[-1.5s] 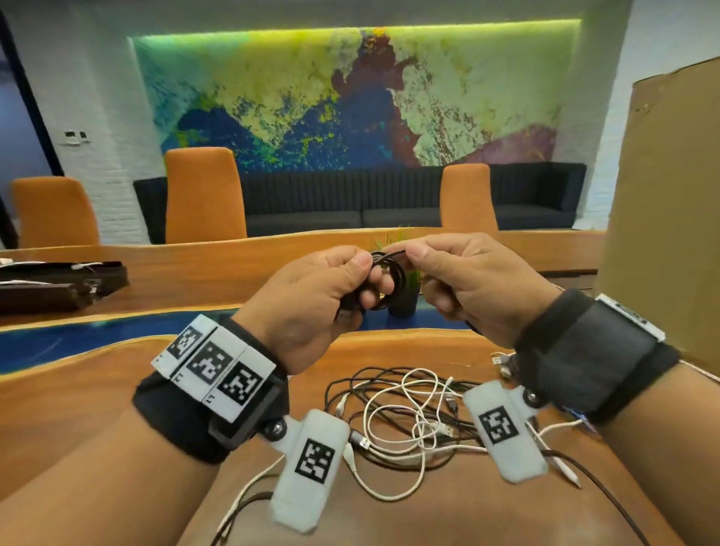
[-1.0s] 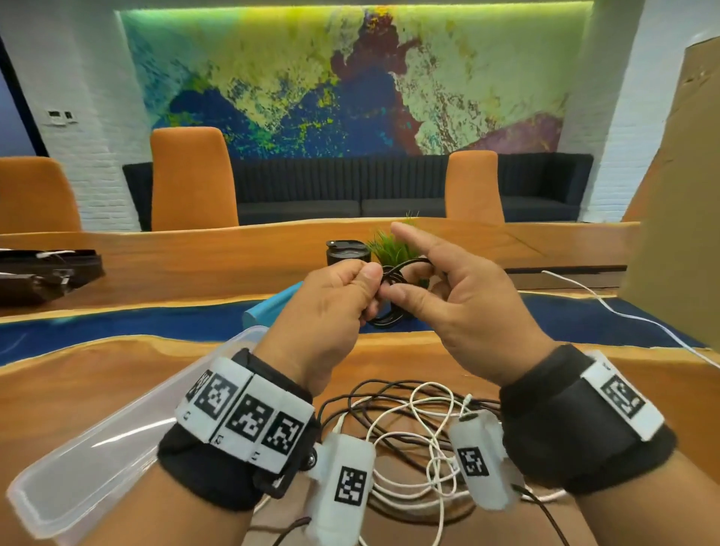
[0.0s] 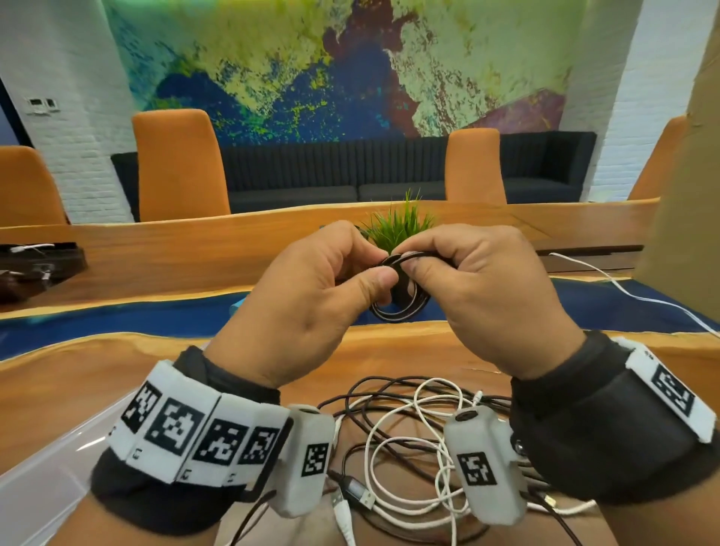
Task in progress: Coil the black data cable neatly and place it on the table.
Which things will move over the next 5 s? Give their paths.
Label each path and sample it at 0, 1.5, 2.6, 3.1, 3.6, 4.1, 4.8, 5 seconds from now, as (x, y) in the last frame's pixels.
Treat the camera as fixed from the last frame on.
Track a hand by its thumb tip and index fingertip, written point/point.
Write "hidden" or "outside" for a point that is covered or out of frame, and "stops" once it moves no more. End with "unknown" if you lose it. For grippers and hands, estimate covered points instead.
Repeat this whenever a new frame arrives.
black data cable: (399, 288) (397, 280) (347, 248) (391, 263) (356, 237) (399, 276) (378, 268) (376, 265)
left hand: (394, 277)/(393, 266) (376, 252)/(379, 246) (323, 240)/(325, 234) (365, 253)/(366, 246) (327, 223)/(329, 218) (376, 244)/(386, 245) (362, 242)/(365, 240) (351, 234)/(367, 241)
right hand: (409, 255)/(390, 256) (401, 266)/(388, 265) (445, 247)/(433, 263) (429, 242)/(413, 235) (385, 283)/(369, 261) (379, 321)/(385, 319) (383, 262)/(376, 271) (400, 256)/(383, 261)

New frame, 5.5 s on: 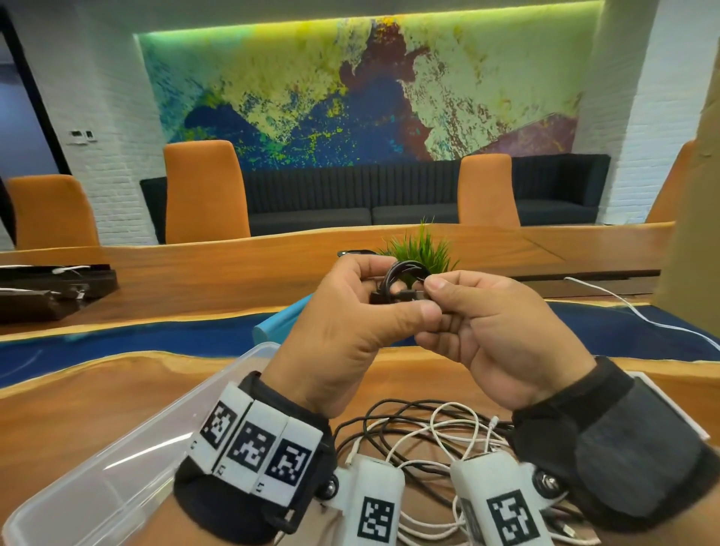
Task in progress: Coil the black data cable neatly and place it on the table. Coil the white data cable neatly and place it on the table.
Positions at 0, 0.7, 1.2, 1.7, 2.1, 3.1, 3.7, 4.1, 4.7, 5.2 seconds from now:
black data cable: (405, 284) (394, 278) (395, 275) (420, 277) (423, 281) (461, 301) outside outside hidden hidden
left hand: (431, 320)/(402, 267) (362, 258)/(360, 250) (373, 261)/(390, 248) (407, 276)/(420, 274) (395, 280)/(416, 279) (414, 309)/(424, 298) (512, 422)/(482, 368) outside/(483, 510) outside (361, 462)/(375, 452)
right hand: (430, 279)/(410, 289) (420, 284)/(406, 276) (411, 284)/(394, 273) (432, 269)/(414, 265) (435, 267)/(422, 265) (473, 285)/(463, 287) outside outside (597, 483)/(589, 483) (520, 513)/(494, 492)

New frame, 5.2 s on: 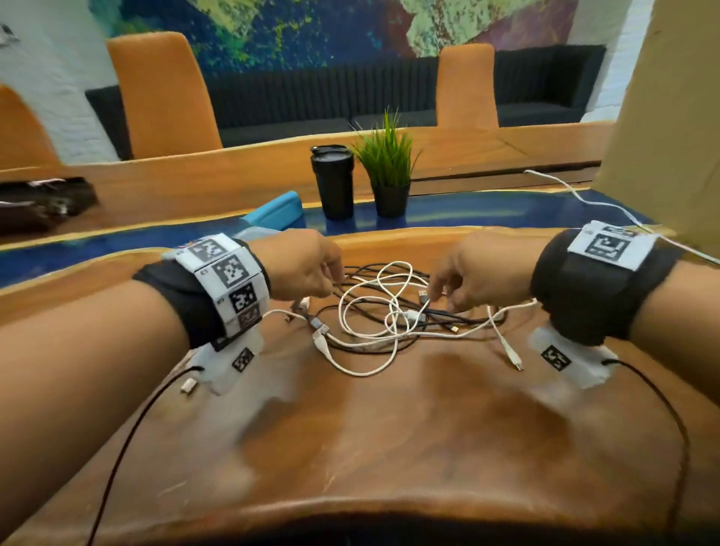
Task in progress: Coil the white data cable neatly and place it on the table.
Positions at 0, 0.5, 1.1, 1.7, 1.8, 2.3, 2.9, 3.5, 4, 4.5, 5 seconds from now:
short white data cable: (374, 306) (385, 243) (431, 59) (384, 109) (362, 87) (364, 135) (406, 144) (397, 166) (377, 146) (376, 140) (353, 139)
left hand: (333, 289)/(343, 283) (338, 354)/(347, 331) (316, 130)/(338, 138) (351, 70)/(367, 87) (322, 57)/(333, 68) (325, 86)/(350, 72) (379, 138)/(401, 148) (375, 152)/(392, 166) (348, 118)/(364, 127) (346, 113)/(364, 123) (317, 107)/(339, 122)
right hand: (441, 308)/(426, 301) (403, 232)/(409, 237) outside/(530, 8) (345, 136)/(325, 108) (379, 85)/(368, 98) (388, 148)/(378, 159) (419, 86)/(409, 92) (410, 107)/(398, 118) (416, 103)/(406, 98) (382, 110)/(359, 129) (435, 113)/(428, 118)

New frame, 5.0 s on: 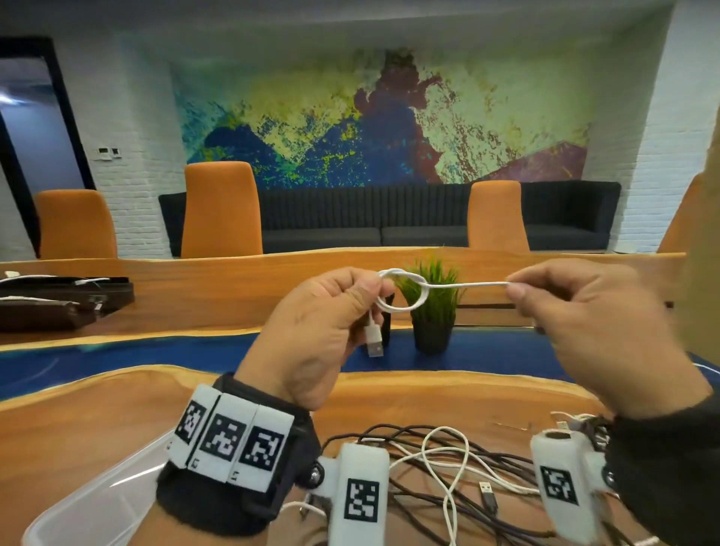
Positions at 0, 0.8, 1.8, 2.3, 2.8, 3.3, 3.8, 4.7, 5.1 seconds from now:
short white data cable: (404, 289) (427, 293) (427, 293) (450, 326) (437, 326) (445, 333) (446, 337) (453, 326) (483, 340)
left hand: (375, 274)/(399, 293) (386, 272)/(408, 276) (396, 284)/(413, 288) (426, 300)/(444, 317) (410, 301)/(438, 311) (432, 304)/(443, 323) (432, 307)/(437, 326) (428, 307)/(438, 293) (447, 313)/(456, 305)
right hand: (510, 285)/(502, 290) (442, 332)/(422, 307) (406, 373)/(397, 379) (445, 317)/(432, 321) (439, 323)/(434, 309) (466, 299)/(440, 311) (456, 313)/(440, 312) (444, 315)/(441, 295) (468, 303)/(458, 312)

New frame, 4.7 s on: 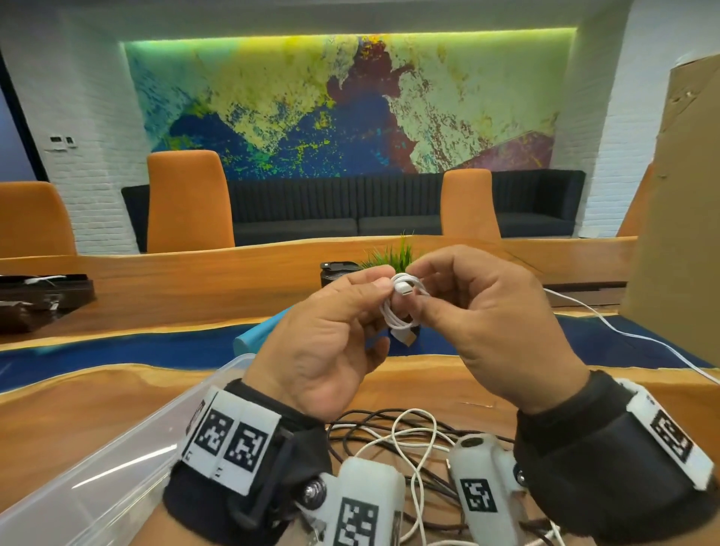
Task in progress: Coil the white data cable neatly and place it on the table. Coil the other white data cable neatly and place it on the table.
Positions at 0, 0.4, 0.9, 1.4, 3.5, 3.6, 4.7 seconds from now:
short white data cable: (402, 304) (427, 314) (599, 303) (660, 490) (685, 522) stops
longer white data cable: (415, 464) (415, 464) (415, 464) (415, 464) (379, 370) (353, 345) (424, 90)
left hand: (389, 290)/(401, 276) (409, 296)/(417, 287) (434, 319)/(417, 299) (370, 458)/(377, 457) (148, 30)/(182, 64) (251, 32)/(266, 31) (385, 103)/(441, 165)
right hand: (406, 297)/(402, 278) (428, 284)/(419, 294) (602, 277)/(605, 288) (699, 478)/(687, 456) (484, 236)/(474, 237) (432, 138)/(425, 163) (470, 2)/(454, 52)

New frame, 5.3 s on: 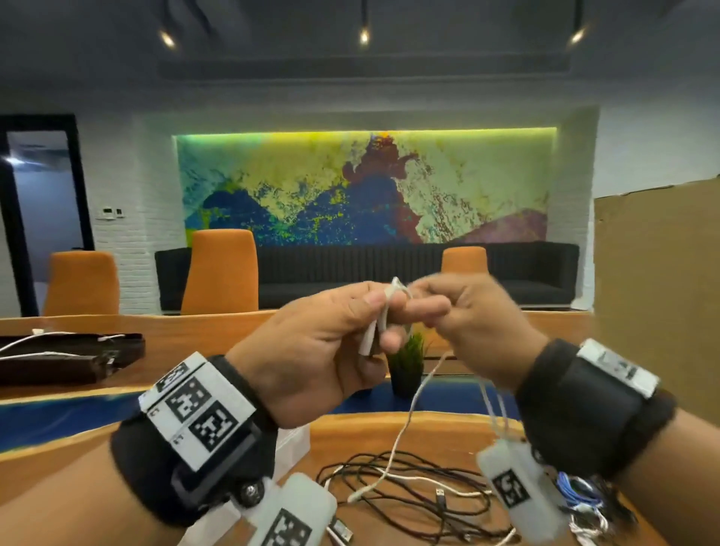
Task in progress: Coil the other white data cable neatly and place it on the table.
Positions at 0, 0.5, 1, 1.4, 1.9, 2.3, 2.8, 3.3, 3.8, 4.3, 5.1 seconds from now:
longer white data cable: (391, 302) (390, 316) (381, 316) (369, 309) (392, 339) (387, 368) (399, 367) (403, 362) (361, 340) (364, 348) (389, 355)
left hand: (387, 289)/(411, 300) (387, 314)/(402, 344) (388, 321)/(386, 341) (357, 283)/(370, 294) (384, 337)/(393, 365) (377, 339)/(390, 354) (392, 358)/(388, 355) (391, 361)/(394, 357) (352, 334)/(356, 332) (353, 340)/(359, 336) (376, 348)/(383, 343)
right hand: (409, 299)/(400, 314) (405, 292)/(398, 302) (402, 307)/(405, 327) (400, 317)/(394, 330) (399, 339)/(399, 347) (393, 343)/(380, 347) (406, 344)/(392, 346) (409, 337)/(397, 339) (399, 358)/(385, 356) (419, 339)/(409, 347) (397, 351)/(378, 365)

